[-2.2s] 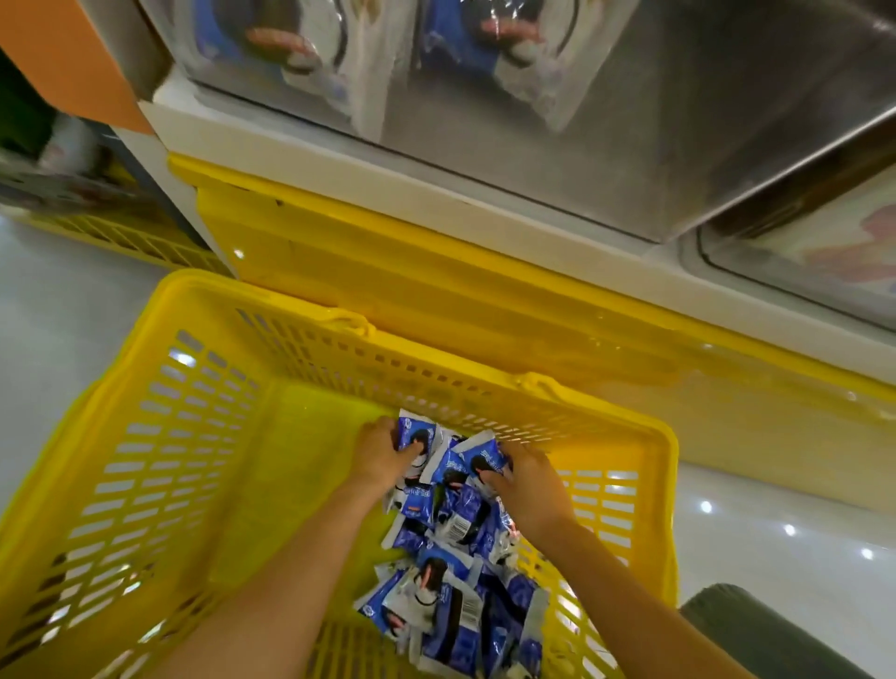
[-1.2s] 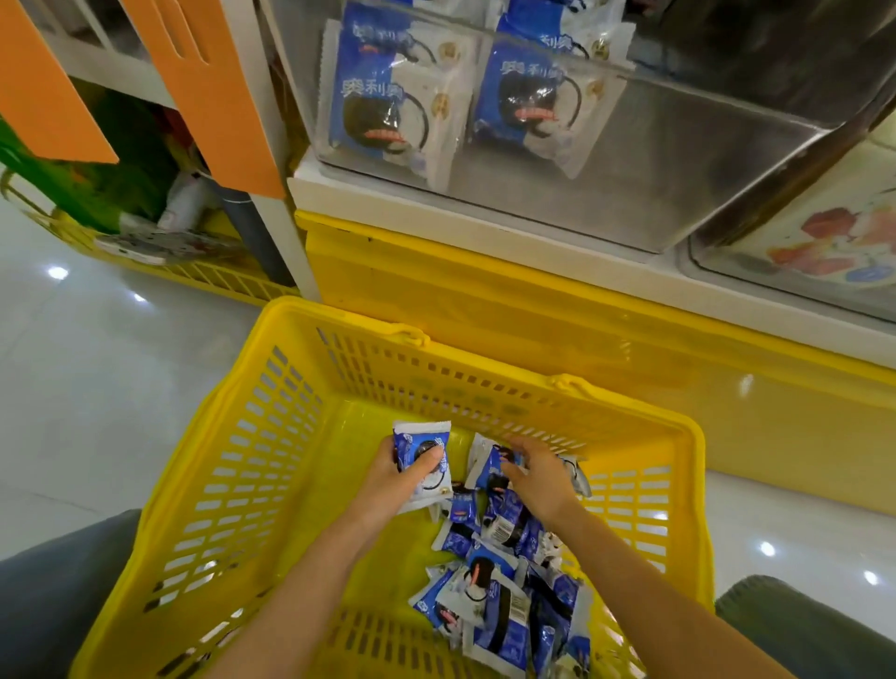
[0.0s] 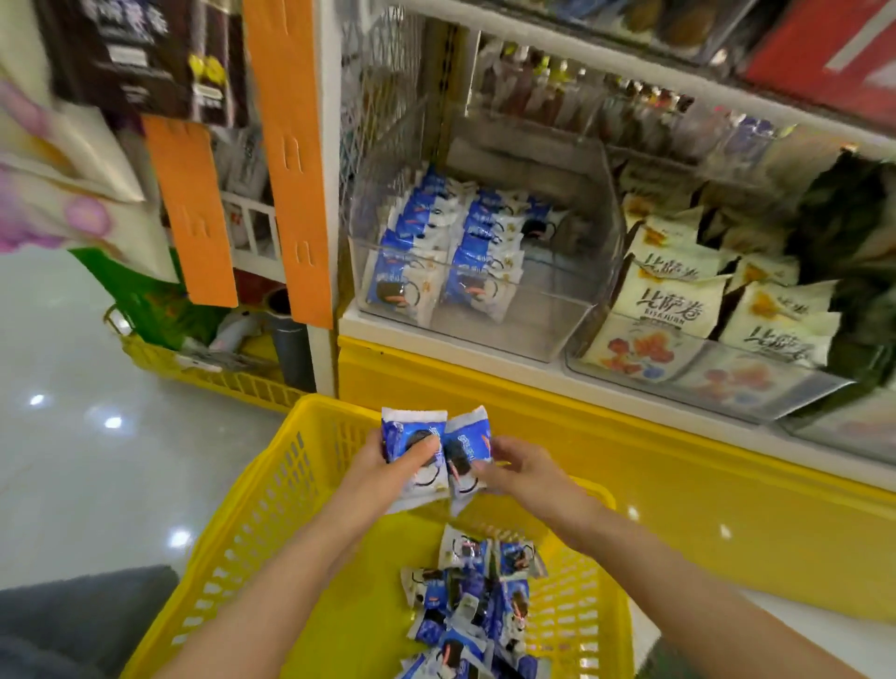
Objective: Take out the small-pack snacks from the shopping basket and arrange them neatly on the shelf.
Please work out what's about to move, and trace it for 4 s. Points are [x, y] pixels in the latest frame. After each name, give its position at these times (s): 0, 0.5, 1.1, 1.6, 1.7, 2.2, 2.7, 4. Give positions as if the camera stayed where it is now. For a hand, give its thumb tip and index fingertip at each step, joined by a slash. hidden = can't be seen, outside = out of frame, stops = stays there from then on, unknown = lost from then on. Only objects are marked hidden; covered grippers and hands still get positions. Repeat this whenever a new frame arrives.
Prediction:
blue and white Oreo packet: hidden hidden hidden hidden hidden [394, 223] [417, 206] [481, 208]
blue and white Oreo packet: [416, 455] [372, 289] [397, 258] [419, 260] [425, 256] [538, 177] [546, 219] hidden
blue and white Oreo packet: [468, 455] [507, 228] [471, 279] [469, 291] [468, 294] [466, 306] stops
left hand: [435, 434]/[427, 420] [396, 251]/[389, 249] [413, 222]/[410, 225] [409, 201]/[412, 229] [410, 198]/[422, 228] [403, 211]/[395, 200] [418, 187]/[417, 186] [452, 212]/[459, 205]
right hand: [465, 460]/[459, 446] [520, 230]/[524, 210] [479, 287]/[476, 275] [404, 245]/[407, 226] [416, 235]/[421, 222] [533, 167]/[540, 146] [543, 203]/[543, 197] [493, 200]/[495, 213]

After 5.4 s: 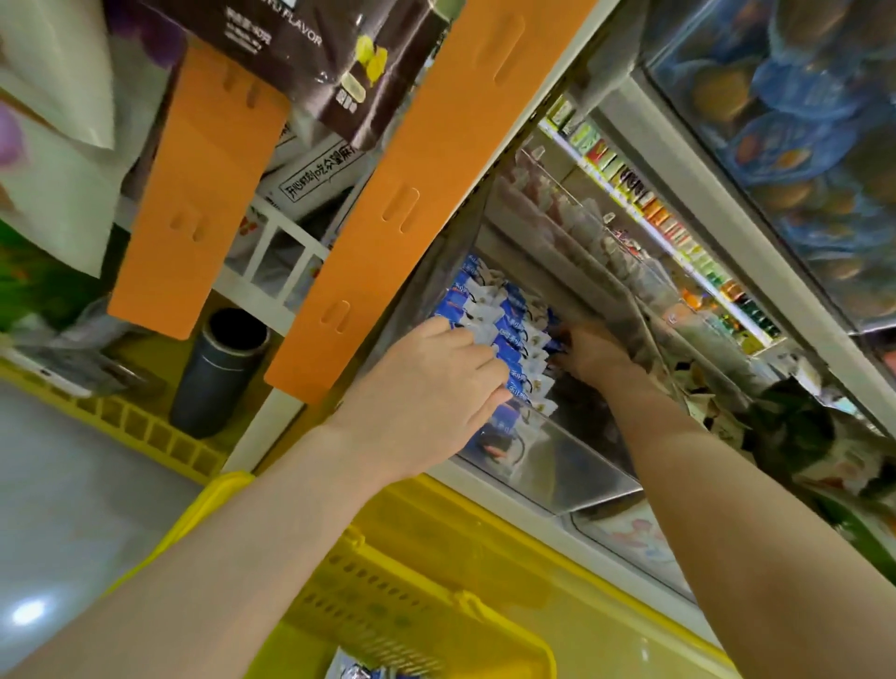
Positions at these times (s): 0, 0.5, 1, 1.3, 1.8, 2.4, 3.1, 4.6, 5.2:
blue and white Oreo packet: [557, 344] [567, 349] [562, 364] [562, 364] [562, 364] [562, 364] [562, 364] hidden hidden
blue and white Oreo packet: hidden hidden hidden hidden outside outside outside [549, 395] [531, 357]
blue and white Oreo packet: hidden hidden hidden hidden outside outside outside [601, 347] [553, 360]
left hand: [515, 389]/[499, 388] [509, 382]/[499, 385] [502, 524]/[526, 459] outside/[375, 671] outside outside outside/[430, 655] [562, 400]/[559, 375] [544, 348]/[539, 329]
right hand: [551, 355]/[553, 329] [569, 349]/[575, 336] [565, 632]/[554, 570] outside outside outside outside/[439, 649] [607, 351]/[619, 340] [551, 377]/[555, 349]

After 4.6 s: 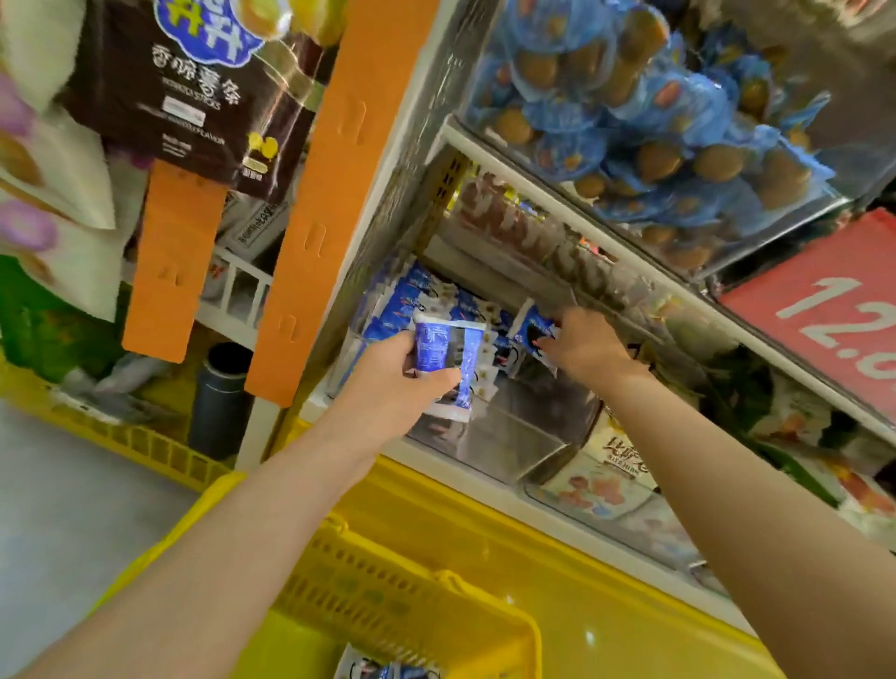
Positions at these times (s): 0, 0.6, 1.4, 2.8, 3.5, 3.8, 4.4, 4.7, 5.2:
blue and white Oreo packet: [448, 365] [431, 337] [493, 384] [508, 424] [521, 362] [509, 363] [511, 373] stops
blue and white Oreo packet: [536, 335] [507, 354] hidden hidden hidden hidden hidden hidden hidden
left hand: [454, 366]/[458, 350] [440, 329]/[441, 317] [474, 391]/[473, 374] [516, 442]/[518, 392] [448, 370]/[445, 376] [443, 373]/[443, 375] [439, 383]/[457, 367] [374, 510]/[391, 496] [128, 599]/[129, 579]
right hand: [539, 337]/[553, 327] [505, 369]/[509, 345] [505, 364]/[512, 371] [486, 456]/[491, 394] [518, 363]/[525, 348] [509, 371]/[509, 349] [494, 376]/[496, 365] [445, 578]/[452, 521] outside

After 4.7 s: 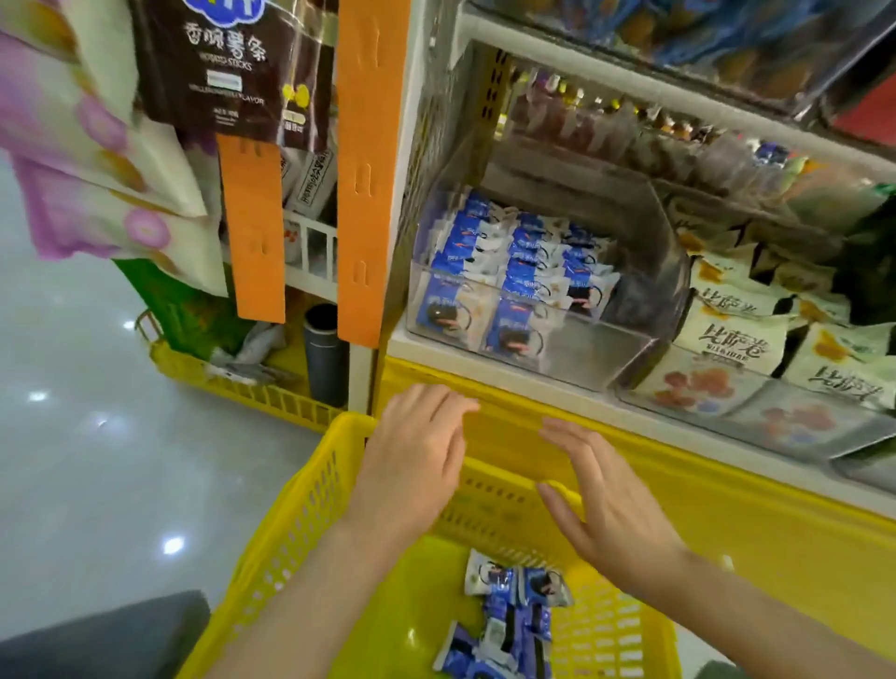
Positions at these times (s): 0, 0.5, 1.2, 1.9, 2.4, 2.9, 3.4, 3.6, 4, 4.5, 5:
blue and white Oreo packet: hidden outside [480, 656] [413, 610] [406, 631] [407, 649] [425, 556] [434, 504] [503, 434] [509, 323] [502, 286]
blue and white Oreo packet: hidden hidden hidden hidden outside [492, 650] [452, 590] [477, 549] [548, 515] [620, 241] [581, 280]
left hand: [460, 420]/[475, 409] [287, 510]/[285, 497] [277, 524]/[274, 487] [423, 605]/[426, 586] [419, 619]/[417, 598] [422, 627]/[418, 621] [482, 568]/[472, 547] [466, 510]/[478, 500] [541, 450]/[526, 455] [525, 292]/[507, 288] [497, 242]/[487, 242]
right hand: [536, 474]/[538, 426] outside/[454, 642] [468, 666]/[486, 631] [462, 614]/[453, 616] outside/[494, 672] [482, 653]/[500, 625] [469, 586]/[457, 549] [480, 556]/[485, 509] [542, 509]/[528, 496] [617, 239]/[642, 212] [578, 299]/[586, 270]

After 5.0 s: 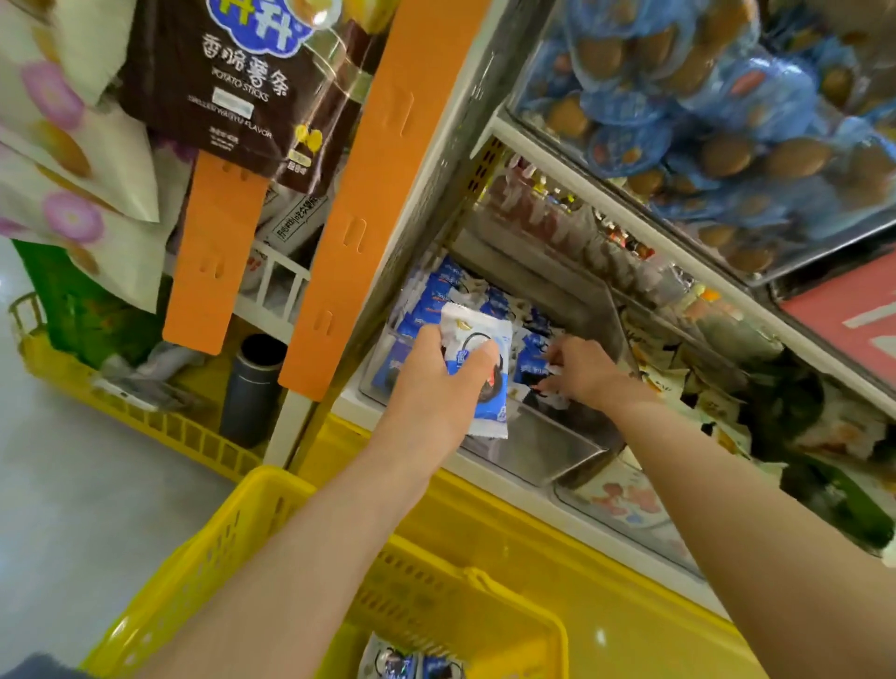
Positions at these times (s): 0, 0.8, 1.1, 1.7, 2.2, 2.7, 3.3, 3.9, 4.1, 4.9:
blue and white Oreo packet: [475, 370] [467, 382] [493, 375] [523, 442] [555, 358] [530, 379] [528, 394] stops
left hand: [485, 333]/[471, 327] [474, 355]/[458, 348] [493, 376]/[476, 357] [545, 433]/[560, 420] [505, 365]/[491, 370] [503, 376]/[487, 385] [493, 388]/[497, 372] [405, 649]/[412, 627] outside outside
right hand: [535, 386]/[544, 357] [511, 320]/[501, 343] [496, 390]/[496, 387] [515, 456]/[516, 414] [567, 368]/[566, 340] [528, 398]/[522, 373] [543, 450]/[543, 409] [455, 663]/[453, 637] outside outside

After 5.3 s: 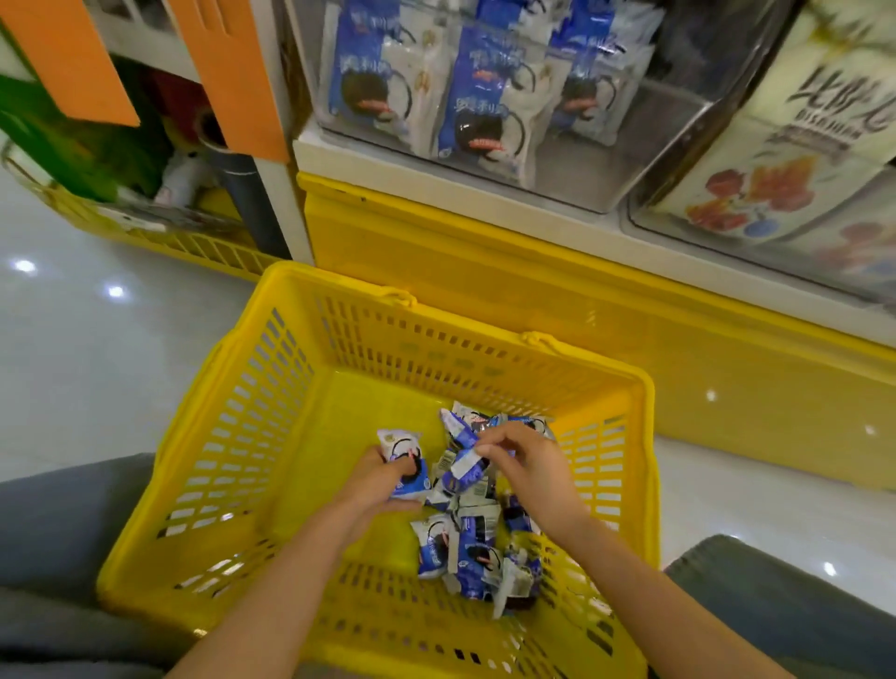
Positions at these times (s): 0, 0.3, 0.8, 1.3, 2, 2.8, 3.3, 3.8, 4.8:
blue and white Oreo packet: [403, 465] [416, 463] [412, 412] [382, 243] outside outside outside hidden outside
blue and white Oreo packet: [459, 430] [450, 417] [476, 417] [630, 322] outside hidden hidden hidden hidden
blue and white Oreo packet: [463, 468] [449, 454] [448, 476] [441, 369] [444, 152] [448, 52] outside outside [581, 136]
left hand: [415, 462]/[408, 452] [426, 425]/[448, 439] [471, 452]/[435, 385] [473, 331]/[430, 226] [480, 96]/outside outside outside outside outside
right hand: [475, 443]/[474, 450] [477, 429]/[475, 442] [463, 390]/[488, 364] [583, 309]/[578, 261] outside outside outside outside [563, 41]/[592, 96]

